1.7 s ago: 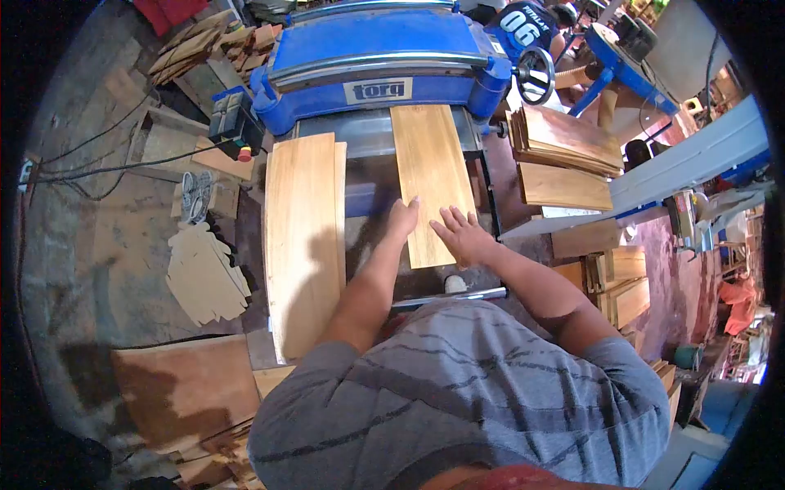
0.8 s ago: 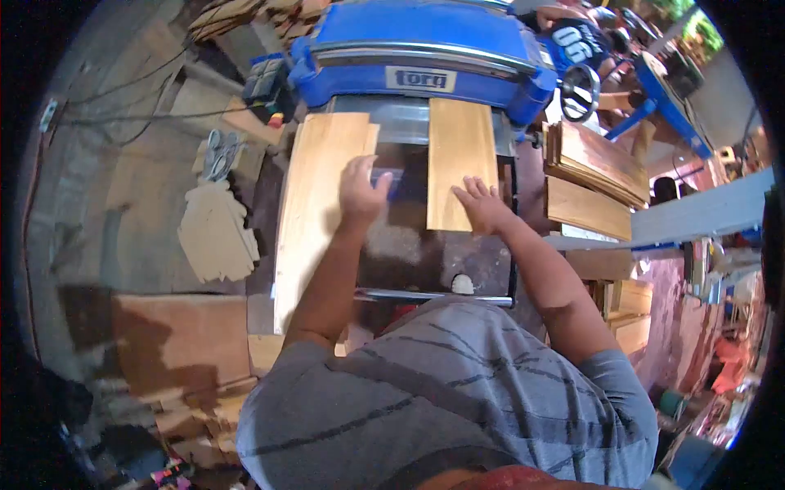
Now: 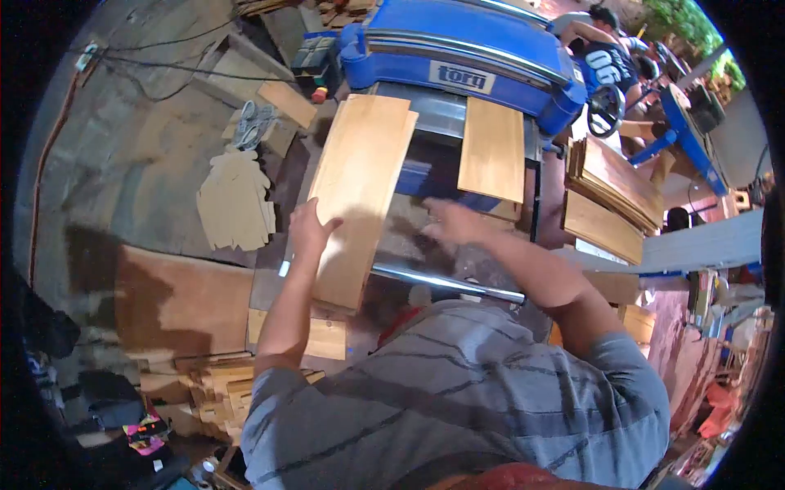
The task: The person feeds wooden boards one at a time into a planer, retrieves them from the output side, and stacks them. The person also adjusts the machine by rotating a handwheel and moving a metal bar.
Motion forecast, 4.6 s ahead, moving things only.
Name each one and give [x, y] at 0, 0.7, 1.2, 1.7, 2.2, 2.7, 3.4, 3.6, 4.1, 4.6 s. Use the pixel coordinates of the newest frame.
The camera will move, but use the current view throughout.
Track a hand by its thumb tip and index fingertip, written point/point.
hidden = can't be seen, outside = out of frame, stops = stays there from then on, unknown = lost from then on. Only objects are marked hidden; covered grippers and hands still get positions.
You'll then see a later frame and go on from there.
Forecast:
pale wooden board: [356, 196] [382, 192] [460, 187] [476, 226] [476, 230] [477, 212] [487, 187] [487, 183] [488, 184] [490, 175]
left hand: [340, 222]/[314, 198] [355, 200]/[351, 207] [432, 207]/[438, 209] [451, 237]/[445, 240] [448, 243]/[447, 245] [453, 211]/[447, 215] [459, 245]/[447, 247] [457, 240]/[445, 240] [459, 223]/[451, 223] [464, 206]/[458, 204]
right hand: [427, 231]/[430, 201] [403, 236]/[399, 226] [471, 267]/[469, 251] [499, 249]/[499, 258] [499, 250]/[499, 255] [504, 224]/[496, 230] [509, 237]/[496, 244] [509, 230]/[497, 237] [517, 231]/[525, 218] [515, 237]/[529, 218]

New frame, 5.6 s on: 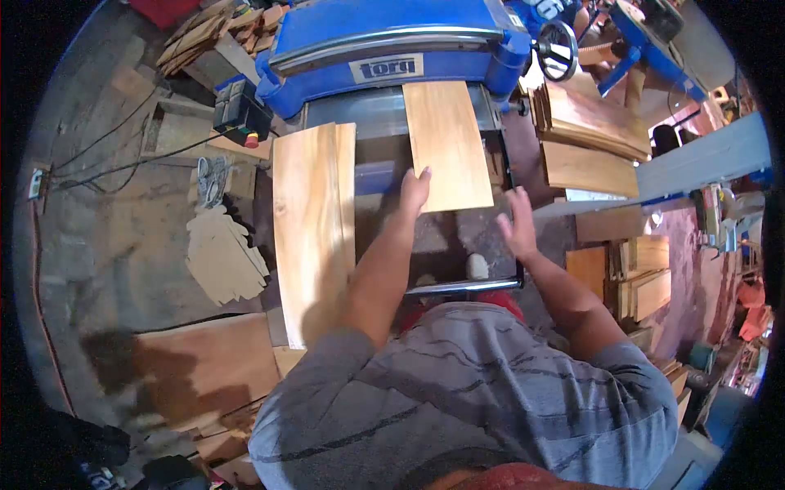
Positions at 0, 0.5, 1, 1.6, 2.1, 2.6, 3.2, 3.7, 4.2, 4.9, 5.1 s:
pale wooden board: [446, 145] [447, 137] [446, 107] [446, 107] [446, 107] [446, 107] [446, 107] [446, 107] hidden hidden hidden
pale wooden board with wavy grain: [308, 227] [308, 227] [313, 231] [319, 228] [418, 245] [394, 239] [430, 225] [447, 213] [451, 189] [450, 169] [446, 167]
left hand: [426, 170]/[423, 171] [429, 170]/[408, 173] [301, 243]/[286, 239] [276, 252]/[266, 260] [378, 282]/[380, 280] [418, 262]/[440, 265] [402, 236]/[411, 247] [421, 241]/[410, 249] [422, 229]/[420, 237] [418, 194]/[413, 201] [413, 188]/[404, 196]
right hand: [501, 216]/[513, 195] [484, 303]/[488, 307] [502, 289]/[507, 290] [543, 217]/[542, 217] [506, 232]/[506, 215] [506, 233]/[504, 225] [502, 232]/[499, 223] [506, 230]/[499, 211] [498, 231]/[497, 219] [502, 225]/[503, 222] [502, 226]/[503, 223]

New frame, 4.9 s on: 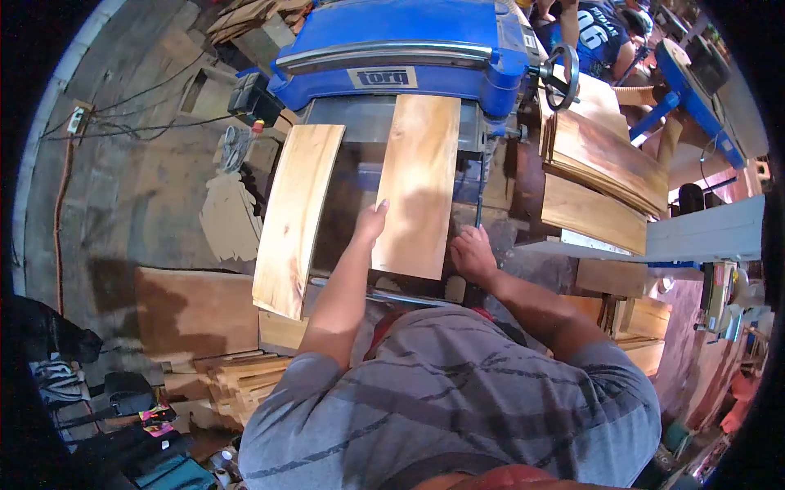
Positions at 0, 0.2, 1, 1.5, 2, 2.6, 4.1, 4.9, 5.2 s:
pale wooden board with wavy grain: [418, 184] [418, 181] [427, 166] [421, 158] [409, 145] [409, 145] [409, 145] hidden hidden
pale wooden board with dark knot: [294, 217] [294, 217] [294, 217] [294, 217] [294, 217] [298, 216] [395, 211] [409, 206] [411, 203]
left hand: [385, 201]/[384, 207] [385, 195]/[380, 200] [438, 206]/[431, 184] [441, 193]/[434, 172] [322, 240]/[313, 232] [274, 256]/[255, 252] [365, 244]/[367, 243] [381, 251]/[382, 251] [381, 251]/[388, 253]
right hand: [455, 249]/[457, 247] [455, 250]/[456, 247] [456, 252]/[456, 247] [454, 251]/[453, 247] [454, 251]/[453, 246] [394, 258]/[393, 247] [412, 259]/[409, 249] [435, 237]/[424, 237] [437, 224]/[426, 225]

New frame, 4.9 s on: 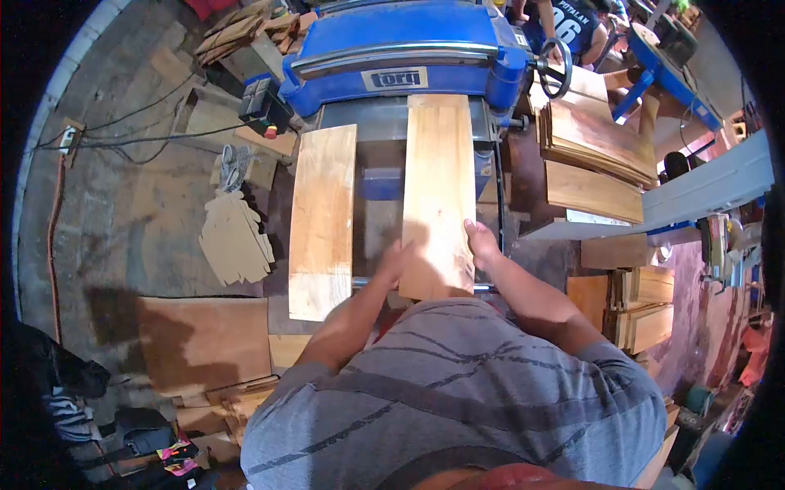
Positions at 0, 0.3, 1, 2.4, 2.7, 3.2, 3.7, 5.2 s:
pale wooden board with dark knot: [439, 194] [440, 191] [437, 175] [431, 150] [418, 143] stops
tan wooden board with whitish end: [323, 217] [323, 217] [323, 217] [323, 217] [323, 217] [328, 223] [327, 207] [353, 179]
left hand: [413, 242]/[411, 244] [412, 243]/[416, 246] [413, 233]/[420, 246] [417, 183]/[424, 192] [409, 182]/[392, 170] [307, 266]/[292, 264] [305, 248]/[294, 250] [312, 235]/[321, 234]
right hand: [466, 220]/[455, 223] [465, 209]/[454, 211] [464, 185]/[455, 189] [489, 227]/[485, 218] [490, 225]/[485, 216] [489, 227]/[485, 218] [488, 226]/[487, 219] [492, 230]/[489, 223]

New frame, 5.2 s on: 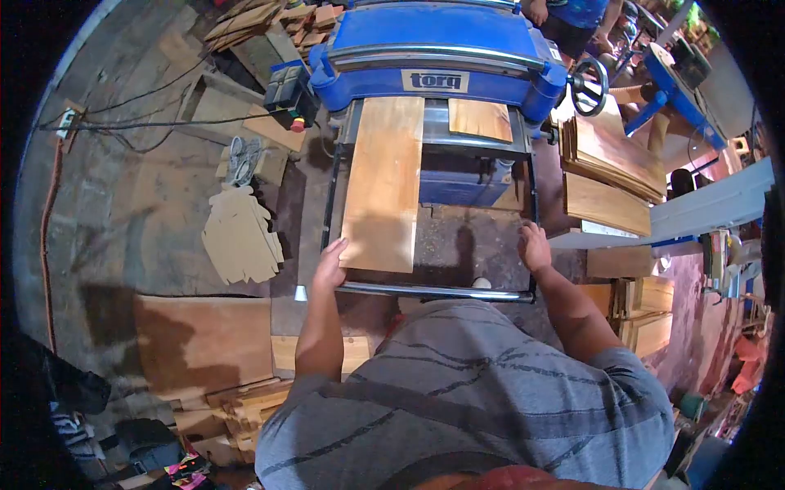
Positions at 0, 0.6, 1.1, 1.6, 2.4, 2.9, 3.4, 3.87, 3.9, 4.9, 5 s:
tan wooden board with whitish end: [384, 181] [386, 181] [386, 180] [384, 182] [391, 168] [390, 158] [393, 151] [398, 144] [397, 142] [417, 111] [417, 111]
left hand: [343, 238]/[351, 237] [350, 237]/[350, 245] [348, 238]/[347, 247] [348, 238]/[345, 248] [355, 213]/[353, 218] [358, 192]/[358, 200] [359, 177]/[358, 187] [363, 163]/[365, 175] [364, 162]/[365, 174] [542, 199]/[526, 187] [531, 190]/[515, 181]
right hand: [525, 241]/[523, 233] [525, 240]/[522, 234] [523, 240]/[522, 234] [524, 240]/[521, 235] [523, 242]/[521, 236] [525, 238]/[523, 234] [524, 239]/[523, 235] [523, 240]/[523, 236] [523, 240]/[523, 236] [573, 212]/[569, 209] [583, 210]/[579, 208]

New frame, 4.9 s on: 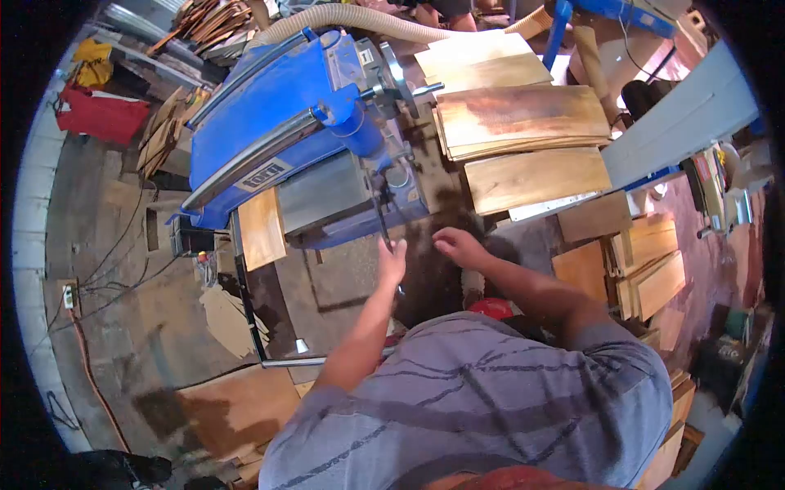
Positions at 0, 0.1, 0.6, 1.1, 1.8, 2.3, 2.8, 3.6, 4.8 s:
wooden board with dark reddish streak: [521, 116] [521, 116] [521, 116] [522, 115] [535, 118] [523, 129] [514, 177] [300, 297] [271, 281]
left hand: [401, 241]/[385, 233] [396, 230]/[380, 224] [390, 231]/[379, 223] [390, 235]/[382, 228] [392, 233]/[384, 227] [389, 233]/[376, 224] [410, 231]/[393, 213] [295, 339]/[301, 343] [273, 329]/[253, 318]
right hand: [436, 246]/[434, 241] [454, 234]/[454, 230] [452, 209]/[450, 207] [440, 118]/[446, 100] [453, 146]/[447, 125] [503, 160]/[498, 166] [499, 236]/[493, 229] [325, 343]/[326, 339] [292, 305]/[296, 305]

